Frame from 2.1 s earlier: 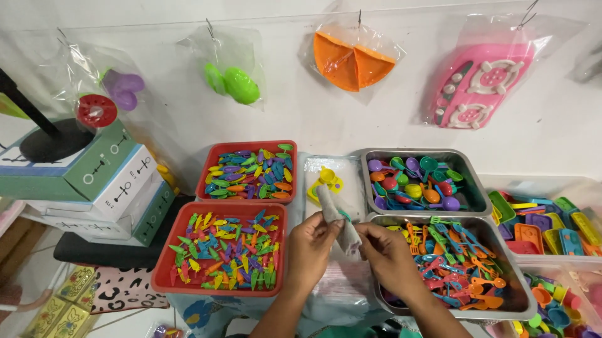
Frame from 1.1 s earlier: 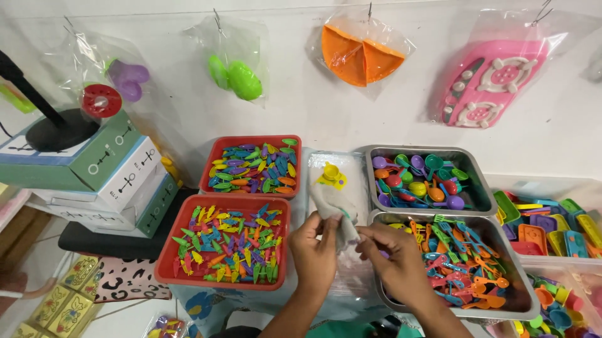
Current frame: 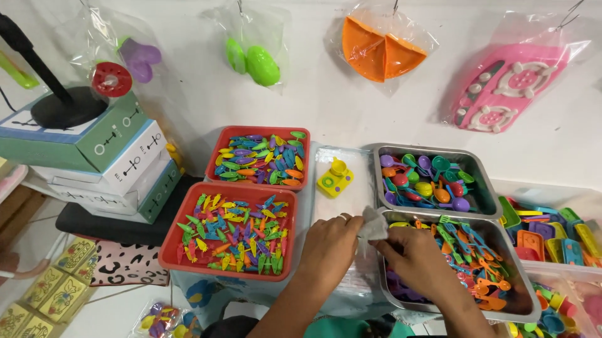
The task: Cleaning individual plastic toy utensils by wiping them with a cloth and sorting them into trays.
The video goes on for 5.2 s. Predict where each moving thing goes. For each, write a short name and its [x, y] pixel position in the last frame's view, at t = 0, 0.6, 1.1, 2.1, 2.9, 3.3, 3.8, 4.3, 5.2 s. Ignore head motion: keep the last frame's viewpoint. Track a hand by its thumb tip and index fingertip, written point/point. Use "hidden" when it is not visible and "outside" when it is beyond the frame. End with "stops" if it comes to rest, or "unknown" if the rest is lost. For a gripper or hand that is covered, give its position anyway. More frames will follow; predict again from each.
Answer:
gray wiping cloth: [373, 228] [358, 210] [368, 215] [311, 199] [321, 202] [329, 205] [365, 226] [365, 224] [363, 221]
teal toy pan: [373, 214] [383, 222] [370, 205] [363, 243] [359, 204] stops
orange toy utensil set: hidden hidden hidden hidden hidden [427, 222] [391, 224] [384, 247] [388, 254]
left hand: [352, 235]/[356, 222] [352, 220]/[353, 217] [358, 219]/[368, 228] [289, 184]/[306, 178] [313, 191]/[310, 189] [318, 196]/[322, 197] [364, 224]/[370, 223] [376, 249]/[374, 238] [356, 221]/[364, 235]
right hand: [383, 247]/[386, 250] [376, 233]/[365, 229] [370, 243]/[365, 251] [371, 238]/[368, 232] [417, 243]/[429, 244] [440, 226]/[441, 228] [416, 225]/[411, 226] [388, 240]/[383, 224] [394, 233]/[394, 226]

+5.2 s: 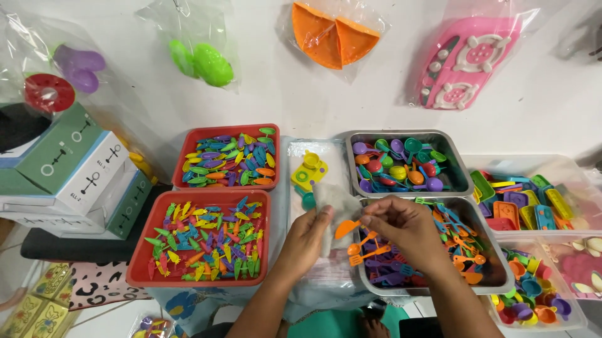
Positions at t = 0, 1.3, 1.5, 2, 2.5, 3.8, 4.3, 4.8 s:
gray wiping cloth: [336, 211] [345, 232] [344, 232] [334, 219] [330, 212] [338, 231] [330, 210] [320, 211]
orange toy utensil set: [362, 241] [367, 250] [368, 244] [360, 220] [357, 223] [358, 219] [370, 199] [381, 183]
left hand: [328, 212]/[339, 225] [345, 237]/[348, 224] [343, 232]/[346, 222] [330, 213]/[338, 211] [315, 202]/[325, 204] [341, 225]/[341, 217] [317, 203]/[328, 205] [298, 205]/[314, 197]
right hand: [367, 220]/[366, 214] [358, 222]/[350, 215] [360, 226]/[350, 220] [369, 219]/[367, 213] [369, 221]/[367, 212] [360, 220]/[361, 212] [387, 202]/[388, 197] [412, 192]/[413, 190]

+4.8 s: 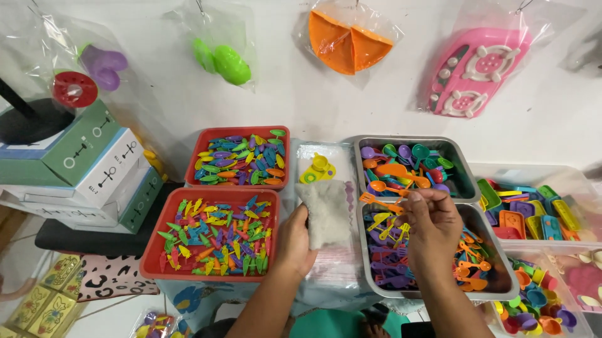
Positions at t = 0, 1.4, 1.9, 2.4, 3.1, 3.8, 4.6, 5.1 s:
gray wiping cloth: [326, 213] [343, 218] [353, 226] [350, 234] [350, 230] [345, 228] [292, 201] [318, 215]
orange toy utensil set: [388, 187] [365, 203] [364, 206] [371, 224] [368, 215] [368, 212] [360, 218] [325, 198]
left hand: [305, 206]/[321, 199] [341, 215]/[343, 204] [350, 222]/[353, 214] [353, 232]/[352, 226] [353, 224]/[353, 215] [352, 225]/[349, 215] [278, 171]/[279, 185] [320, 217]/[320, 213]
right hand: [418, 196]/[419, 195] [356, 230]/[371, 191] [358, 232]/[372, 189] [369, 224]/[365, 213] [363, 212]/[368, 202] [375, 209]/[376, 202] [369, 213]/[368, 207] [344, 220]/[344, 200]

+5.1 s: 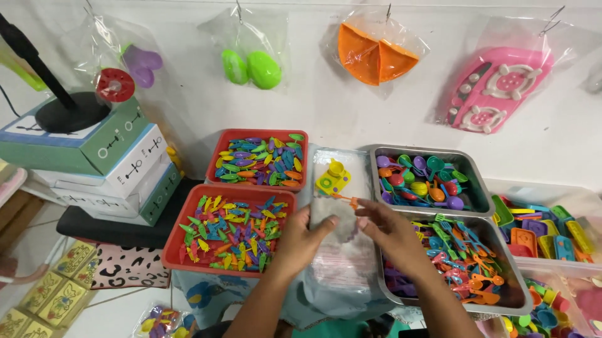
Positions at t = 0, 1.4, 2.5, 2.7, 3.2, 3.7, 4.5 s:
gray wiping cloth: [333, 219] [352, 228] [379, 224] [373, 228] [385, 219] [362, 219] [370, 254]
blue toy vegetable piece: hidden hidden hidden hidden hidden [343, 218] [361, 243]
left hand: [335, 220]/[335, 216] [344, 214]/[345, 217] [263, 180]/[263, 173] [266, 159]/[262, 155] [279, 152]/[275, 150] [357, 228]/[358, 219] [361, 232]/[358, 221]
right hand: [358, 225]/[357, 205] [372, 224]/[365, 212] [389, 212]/[382, 212] [384, 215]/[377, 216] [398, 206]/[391, 205] [389, 221]/[368, 214] [372, 239]/[372, 239]

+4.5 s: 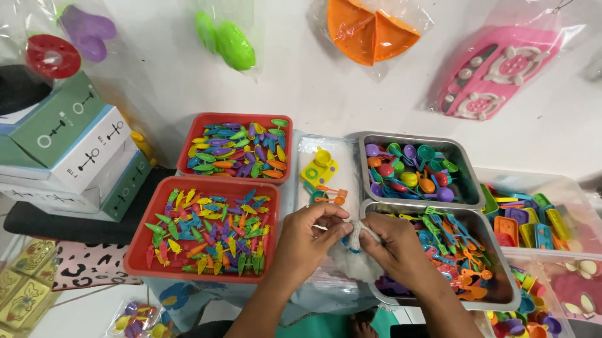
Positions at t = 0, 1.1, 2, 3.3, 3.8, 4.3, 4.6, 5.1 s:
gray wiping cloth: [358, 253] [359, 226] [373, 215] [377, 213] [375, 204] [371, 212] [368, 212] [364, 216]
blue toy vegetable piece: [349, 242] [354, 232] [363, 214] [344, 203] [325, 217] stops
left hand: [349, 231]/[347, 219] [352, 233]/[350, 214] [357, 230]/[355, 213] [344, 215]/[336, 196] [323, 212]/[319, 196] [202, 200]/[195, 217] [161, 203]/[164, 202] [209, 216]/[204, 211]
right hand: [360, 237]/[361, 237] [365, 223]/[359, 205] [383, 213]/[373, 199] [358, 225]/[375, 194] [391, 194]/[383, 200] [386, 205]/[381, 208] [381, 207]/[380, 216] [376, 210]/[371, 213]

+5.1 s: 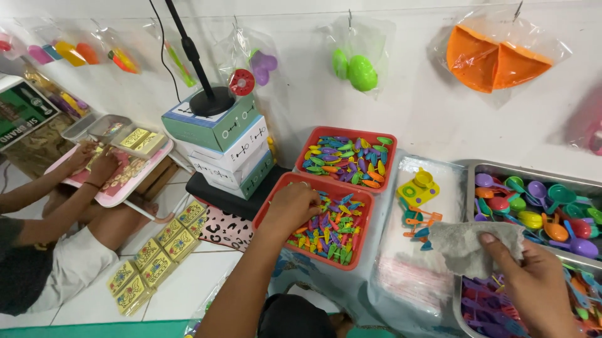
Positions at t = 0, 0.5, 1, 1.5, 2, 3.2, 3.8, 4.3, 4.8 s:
gray wiping cloth: [472, 247] [488, 231] [471, 233] [478, 256] [470, 258] [476, 261] [485, 242] [468, 236] [484, 256]
yellow toy seafood piece: hidden [365, 201] [471, 231] [469, 245] [467, 257] hidden [465, 237] [460, 236] [483, 247]
left hand: [318, 210]/[314, 205] [358, 205]/[358, 200] [467, 244]/[465, 240] [462, 258]/[462, 245] [458, 253]/[456, 239] [463, 264]/[462, 245] [458, 249]/[453, 237] [465, 252]/[468, 245] [439, 239]/[442, 227]
right hand: [490, 244]/[482, 246] [504, 234]/[488, 244] [480, 259]/[480, 231] [479, 253]/[476, 241] [481, 259]/[476, 231] [480, 253]/[476, 242] [518, 242]/[501, 231] [482, 248]/[472, 230] [497, 240]/[488, 230]

